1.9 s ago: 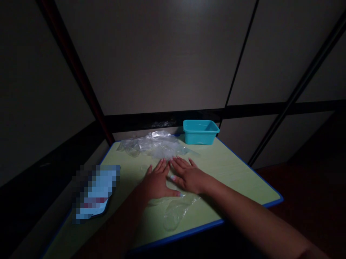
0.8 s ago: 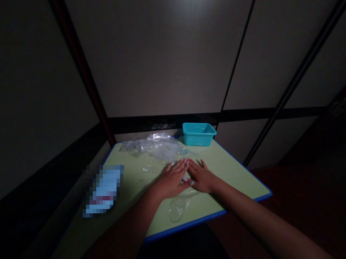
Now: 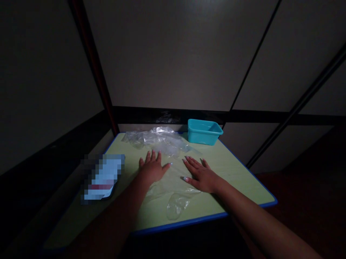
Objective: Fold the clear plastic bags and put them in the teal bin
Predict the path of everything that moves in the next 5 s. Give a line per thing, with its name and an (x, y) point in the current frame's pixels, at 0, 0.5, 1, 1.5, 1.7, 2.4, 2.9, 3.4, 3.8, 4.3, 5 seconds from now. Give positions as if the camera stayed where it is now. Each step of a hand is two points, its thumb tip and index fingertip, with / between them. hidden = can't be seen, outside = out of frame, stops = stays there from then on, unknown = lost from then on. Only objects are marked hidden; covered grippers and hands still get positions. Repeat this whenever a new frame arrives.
left hand: (171, 163)/(160, 152) (188, 189)/(185, 163) (180, 208)/(180, 166) (182, 200)/(177, 163) (180, 205)/(177, 164) (177, 205)/(176, 163) (181, 171)/(177, 156) (176, 173)/(167, 156) (179, 167)/(174, 149) (178, 168)/(170, 154) (176, 161)/(169, 148)

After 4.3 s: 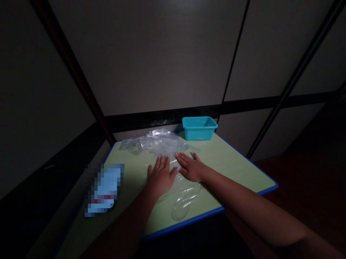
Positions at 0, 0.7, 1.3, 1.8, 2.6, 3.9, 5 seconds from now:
left hand: (177, 168)/(168, 156) (175, 161)/(166, 149) (176, 180)/(176, 162) (188, 211)/(194, 183) (188, 216)/(198, 195) (178, 175)/(173, 186) (176, 176)/(171, 184)
right hand: (178, 168)/(176, 155) (191, 149)/(191, 143) (190, 151)/(192, 151) (190, 154)/(191, 152) (189, 155)/(191, 153) (193, 188)/(194, 183) (189, 187)/(193, 185)

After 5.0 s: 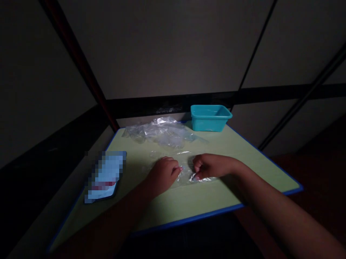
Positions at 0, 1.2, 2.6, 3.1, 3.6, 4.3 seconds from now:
left hand: (181, 168)/(176, 176) (180, 168)/(179, 160) (183, 178)/(182, 156) (183, 177)/(178, 155) (183, 176)/(178, 156) (182, 176)/(176, 154)
right hand: (196, 180)/(200, 179) (193, 182)/(195, 174) (205, 189)/(204, 172) (200, 178)/(196, 154) (205, 187)/(189, 151) (197, 187)/(186, 149)

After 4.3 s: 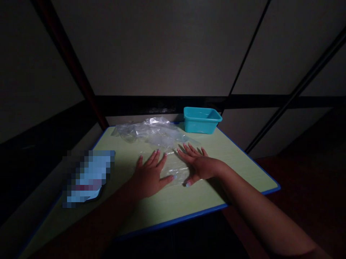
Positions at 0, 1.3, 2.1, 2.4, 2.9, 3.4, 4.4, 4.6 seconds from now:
right hand: (187, 188)/(177, 150) (191, 188)/(179, 151) (189, 168)/(184, 147) (186, 151)/(187, 148) (176, 157)/(173, 152) (176, 166)/(169, 154) (176, 165)/(172, 150) (176, 165)/(171, 151)

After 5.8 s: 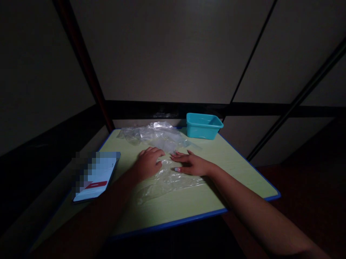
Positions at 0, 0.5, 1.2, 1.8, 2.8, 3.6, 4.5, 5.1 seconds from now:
left hand: (159, 162)/(165, 157) (155, 160)/(154, 162) (155, 162)/(157, 160) (151, 152)/(148, 149) (170, 172)/(171, 156) (167, 169)/(166, 152) (170, 174)/(172, 157) (172, 174)/(169, 156)
right hand: (177, 172)/(169, 159) (177, 173)/(170, 156) (177, 174)/(169, 157) (177, 175)/(169, 157) (185, 160)/(180, 150) (184, 171)/(181, 151) unknown

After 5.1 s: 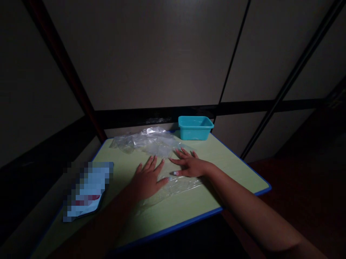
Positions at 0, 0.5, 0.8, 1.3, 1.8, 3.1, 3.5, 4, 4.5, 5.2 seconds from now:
clear plastic bag: (165, 178) (164, 179) (164, 178) (166, 178) (168, 180) (167, 179) (168, 176) (171, 173) (173, 172) (173, 172)
right hand: (175, 176)/(170, 159) (178, 162)/(175, 151) (171, 174)/(167, 158) (182, 162)/(183, 150) (181, 164)/(181, 152) (182, 167)/(182, 152) (183, 164)/(184, 149) unknown

